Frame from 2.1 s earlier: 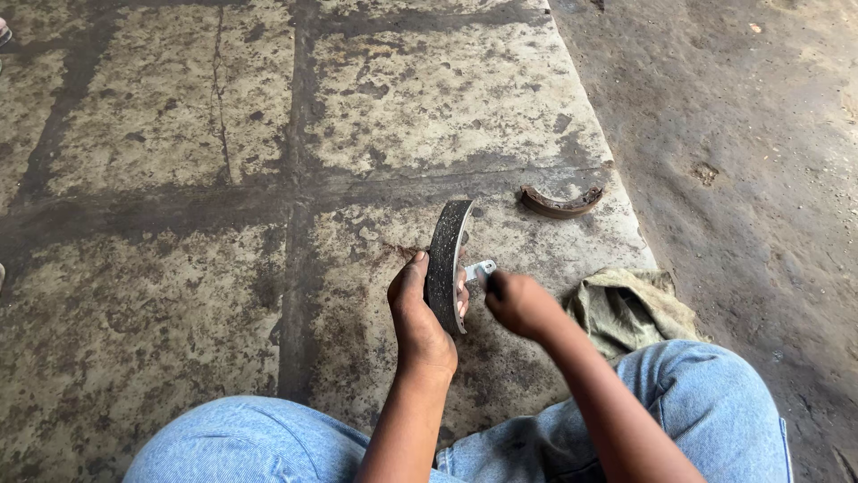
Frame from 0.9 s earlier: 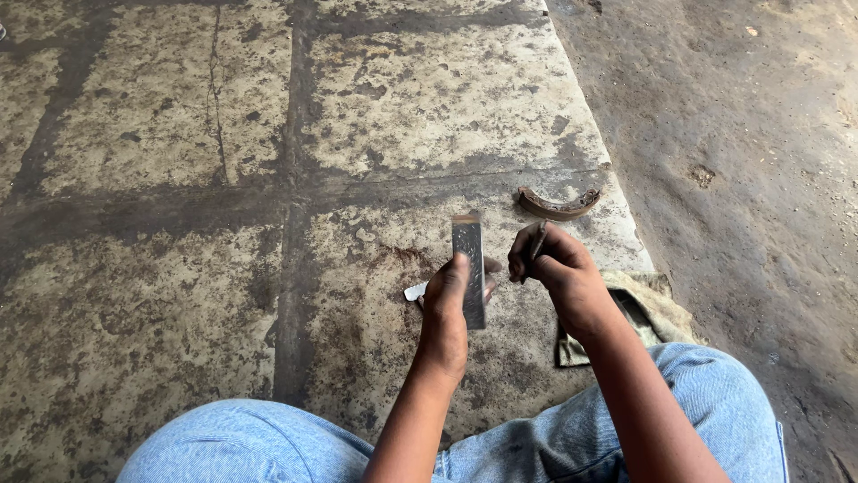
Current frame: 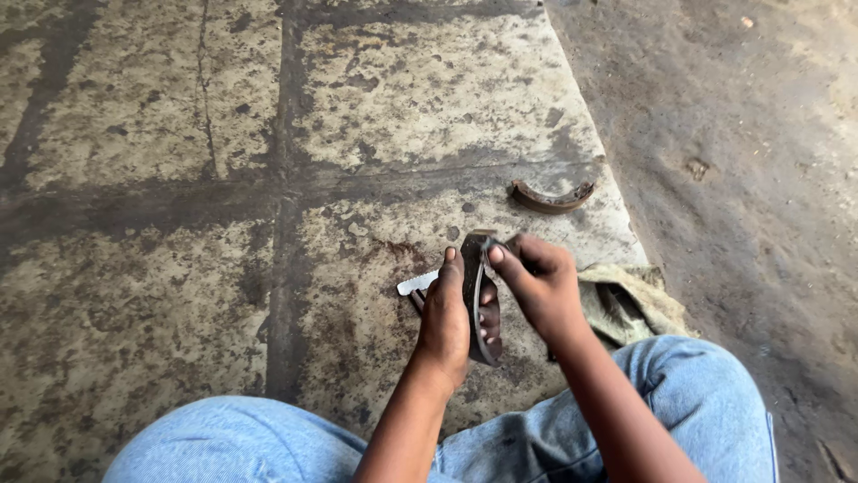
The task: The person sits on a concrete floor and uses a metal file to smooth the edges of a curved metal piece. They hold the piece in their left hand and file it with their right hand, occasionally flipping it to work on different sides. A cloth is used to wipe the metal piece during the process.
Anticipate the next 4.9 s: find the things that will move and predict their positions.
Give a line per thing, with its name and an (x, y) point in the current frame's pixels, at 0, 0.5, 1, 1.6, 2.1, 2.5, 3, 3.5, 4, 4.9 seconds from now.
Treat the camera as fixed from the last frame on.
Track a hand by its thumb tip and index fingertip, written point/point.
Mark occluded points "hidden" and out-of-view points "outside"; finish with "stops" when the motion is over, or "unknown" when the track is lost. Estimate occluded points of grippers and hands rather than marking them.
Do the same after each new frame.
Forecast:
small flat abrasive file: (493, 250) (514, 235) (518, 247) (509, 260) (506, 252) (510, 237) (509, 240) (502, 261) (493, 265) (474, 269)
left hand: (444, 252)/(483, 295) (455, 257)/(489, 294) (452, 257)/(486, 291) (446, 251)/(491, 275) (456, 258)/(495, 287) (453, 256)/(488, 294) (457, 256)/(492, 296) (457, 252)/(478, 302) (454, 249)/(481, 291) (438, 264)/(464, 299)
right hand: (496, 256)/(510, 275) (506, 237)/(533, 264) (503, 247)/(537, 276) (499, 254)/(524, 282) (508, 251)/(531, 279) (511, 237)/(514, 258) (511, 241)/(505, 257) (500, 255)/(515, 284) (499, 265)/(497, 278) (476, 273)/(484, 303)

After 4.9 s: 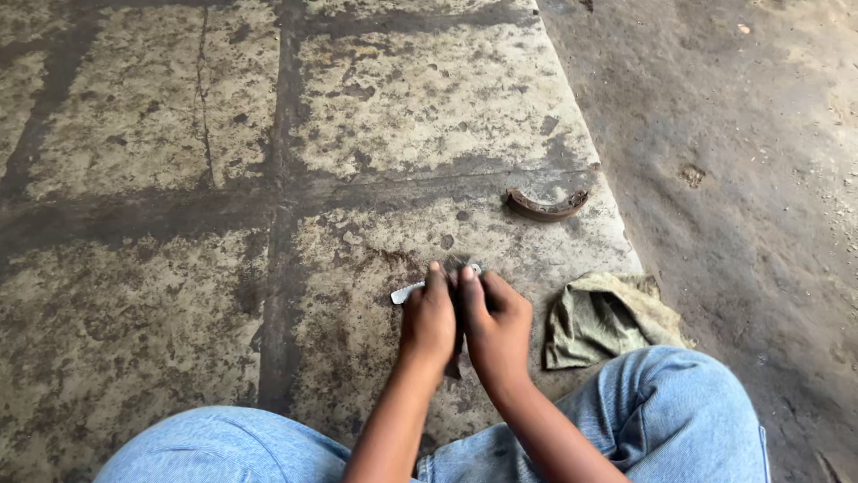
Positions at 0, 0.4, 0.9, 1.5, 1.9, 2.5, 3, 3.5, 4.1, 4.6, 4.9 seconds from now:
curved grey brake shoe: (457, 303) (440, 300) (419, 285) (436, 278) (470, 258) (455, 254) (452, 268) (463, 273) (463, 275) (465, 276) (458, 279)
small flat abrasive file: (468, 272) (541, 255) (497, 273) (500, 268) (526, 267) (488, 255) (473, 242) (488, 238) (468, 256) (473, 259) (466, 271)
left hand: (432, 268)/(459, 303) (412, 258)/(448, 288) (373, 256)/(431, 269) (391, 252)/(442, 242) (446, 253)/(494, 276) (460, 262)/(479, 268) (428, 249)/(452, 283) (439, 257)/(456, 284) (442, 251)/(470, 279) (445, 257)/(460, 284) (435, 259)/(457, 287)
right hand: (470, 276)/(478, 307) (554, 244)/(538, 263) (510, 276)/(487, 281) (510, 275)/(493, 281) (537, 270)/(516, 275) (494, 262)/(489, 267) (480, 253)/(481, 287) (493, 243)/(498, 275) (477, 263)/(475, 294) (483, 267)/(472, 274) (472, 279)/(463, 300)

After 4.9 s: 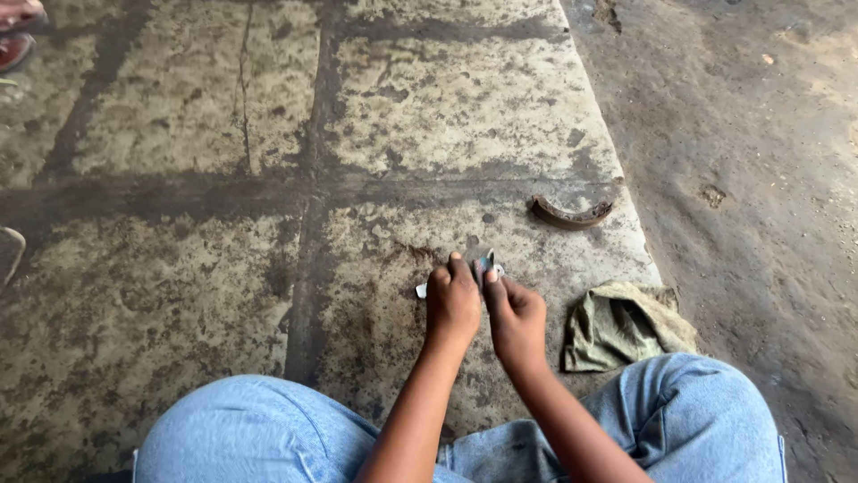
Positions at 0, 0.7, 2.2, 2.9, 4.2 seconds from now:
curved grey brake shoe: (476, 276) (486, 270) (497, 266) (494, 258) (505, 268)
small flat abrasive file: (487, 268) (506, 243) (525, 233) (495, 271) (523, 274)
left hand: (456, 256)/(473, 285) (468, 267)/(485, 294) (478, 253)/(490, 289) (473, 256)/(488, 286) (482, 259)/(502, 297)
right hand: (492, 276)/(481, 297) (513, 248)/(503, 273) (532, 241)/(523, 266) (508, 282)/(506, 297) (529, 273)/(526, 296)

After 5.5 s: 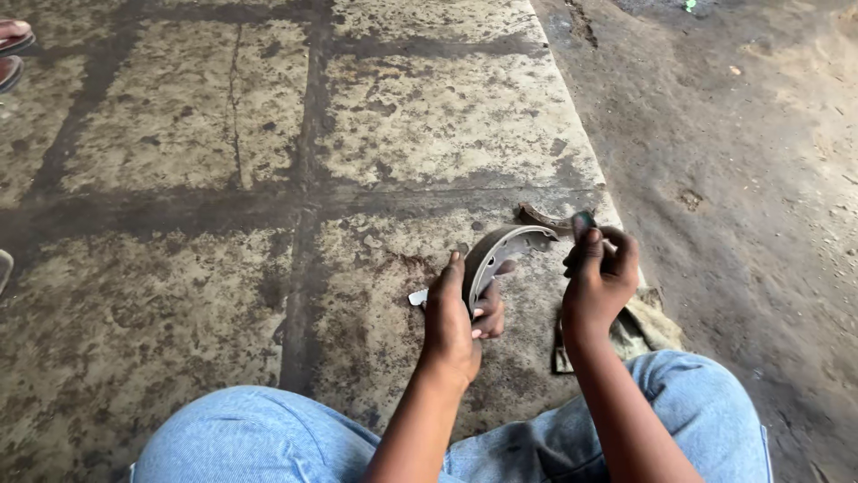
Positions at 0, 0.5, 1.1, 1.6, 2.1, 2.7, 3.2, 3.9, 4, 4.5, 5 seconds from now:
curved grey brake shoe: (484, 255) (466, 255) (483, 275) (476, 268) (471, 257) (466, 257) (466, 260) (461, 280) (455, 280) (459, 265) (488, 276)
small flat abrasive file: (583, 228) (544, 246) (488, 266) (495, 275) (497, 279) (495, 279) (487, 280) (485, 291) (480, 294) (477, 286) (504, 269)
left hand: (451, 254)/(512, 271) (432, 254)/(493, 264) (468, 265)/(488, 272) (456, 264)/(487, 258) (462, 263)/(475, 258) (459, 262)/(472, 260) (453, 258)/(470, 259) (434, 253)/(470, 258) (428, 254)/(465, 255) (443, 263)/(476, 295) (474, 268)/(493, 292)
right hand: (595, 233)/(594, 235) (548, 242)/(551, 225) (494, 262)/(495, 252) (495, 260)/(495, 256) (500, 259)/(495, 259) (495, 262)/(494, 265) (492, 269)/(495, 296) (495, 269)/(492, 297) (489, 275)/(489, 305) (486, 275)/(492, 297) (508, 261)/(507, 281)

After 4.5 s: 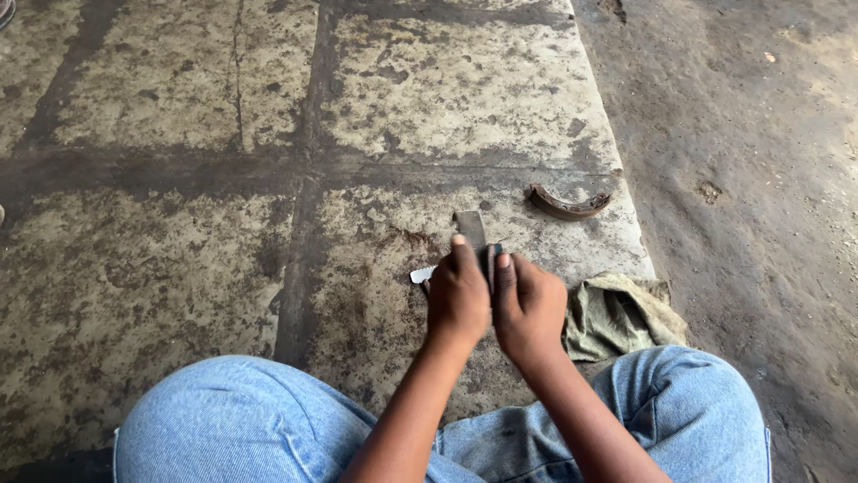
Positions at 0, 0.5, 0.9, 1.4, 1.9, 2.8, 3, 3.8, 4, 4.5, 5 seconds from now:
curved grey brake shoe: (473, 243) (504, 256) (485, 241) (516, 248) (502, 244) (476, 243) (494, 265) (486, 253) (499, 264) (500, 265) (499, 251)
small flat abrasive file: (493, 266) (521, 251) (512, 263) (531, 246) (517, 253) (492, 269) (511, 246) (497, 258) (518, 249) (518, 242) (510, 267)
left hand: (458, 240)/(487, 275) (492, 247)/(506, 273) (469, 231)/(487, 257) (511, 254)/(519, 281) (485, 238)/(507, 267) (471, 243)/(477, 270) (487, 250)/(484, 262) (475, 233)/(491, 273) (482, 236)/(498, 285) (486, 241)/(496, 292) (504, 239)/(495, 241)
right hand: (504, 255)/(507, 278) (527, 243)/(522, 263) (527, 249)/(512, 273) (530, 246)/(521, 262) (524, 252)/(520, 273) (497, 273)/(507, 284) (514, 243)/(523, 260) (507, 253)/(514, 271) (521, 241)/(522, 262) (520, 245)/(525, 264) (517, 272)/(525, 286)

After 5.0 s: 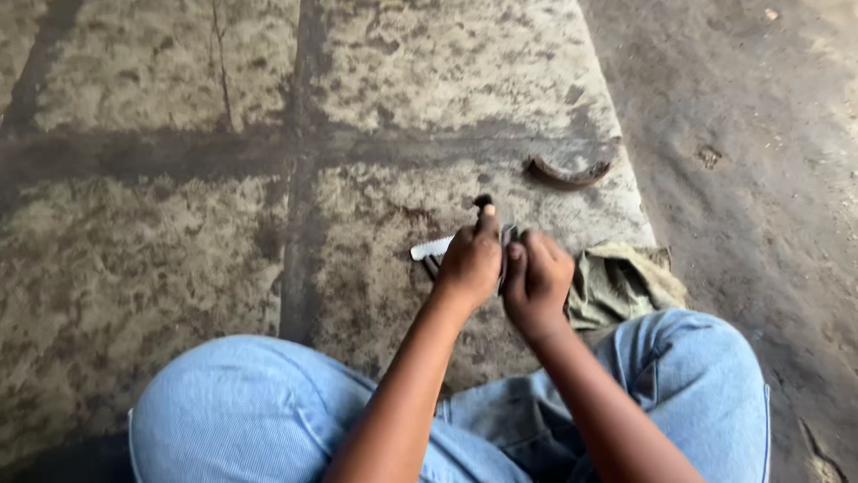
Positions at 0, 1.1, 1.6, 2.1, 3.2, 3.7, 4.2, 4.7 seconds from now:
curved grey brake shoe: (499, 229) (522, 257) (505, 250) (498, 251) (514, 246) (508, 252) (503, 254) (518, 247)
small flat abrasive file: (509, 244) (544, 218) (515, 253) (506, 249) (541, 226) (531, 205) (528, 224) (532, 247)
left hand: (503, 217)/(494, 220) (509, 235)/(511, 294) (489, 222)/(508, 276) (482, 228)/(504, 270) (493, 219)/(515, 239) (494, 226)/(506, 267) (496, 241)/(493, 248) (507, 232)/(509, 273)
right hand: (517, 249)/(525, 263) (545, 221)/(551, 239) (519, 250)/(531, 266) (522, 246)/(533, 259) (541, 218)/(549, 239) (531, 212)/(539, 233) (533, 228)/(542, 244) (539, 241)/(547, 257)

